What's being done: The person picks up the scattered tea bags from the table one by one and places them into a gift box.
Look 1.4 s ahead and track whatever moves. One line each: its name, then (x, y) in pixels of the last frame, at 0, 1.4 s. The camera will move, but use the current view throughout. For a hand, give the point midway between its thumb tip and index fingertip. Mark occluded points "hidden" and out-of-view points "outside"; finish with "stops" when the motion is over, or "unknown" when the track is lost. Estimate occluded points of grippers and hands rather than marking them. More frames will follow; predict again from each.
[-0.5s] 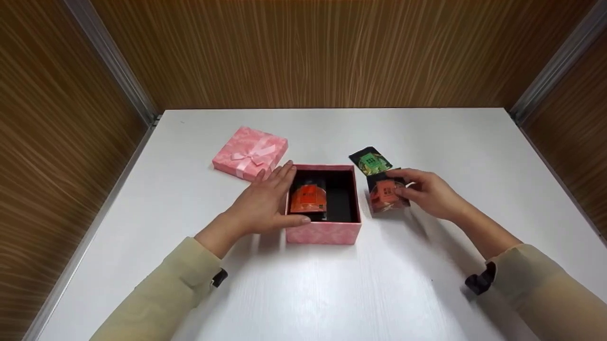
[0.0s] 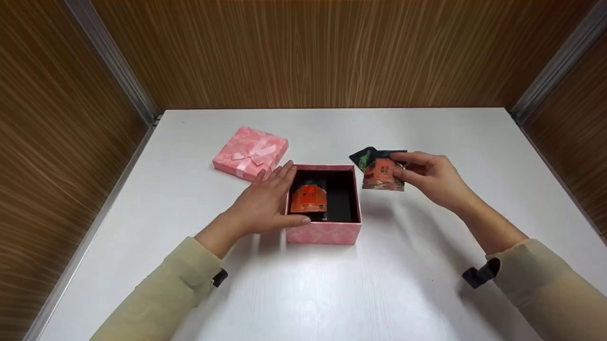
red and black tea bag: (384, 170) (319, 188)
right hand: (396, 165) (329, 179)

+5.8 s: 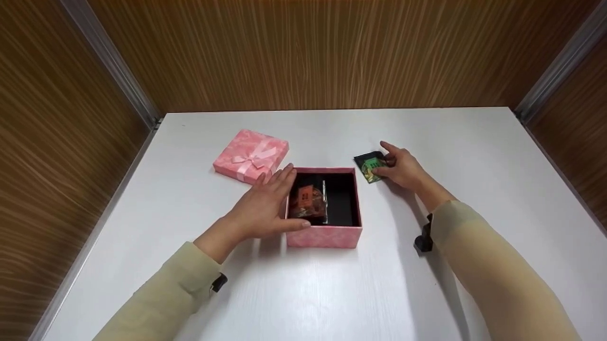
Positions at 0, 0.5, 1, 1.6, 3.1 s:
green and black tea bag: (372, 167) (376, 168) (380, 169) (375, 156) (317, 187)
right hand: (381, 154) (380, 162) (390, 161) (388, 151) (329, 181)

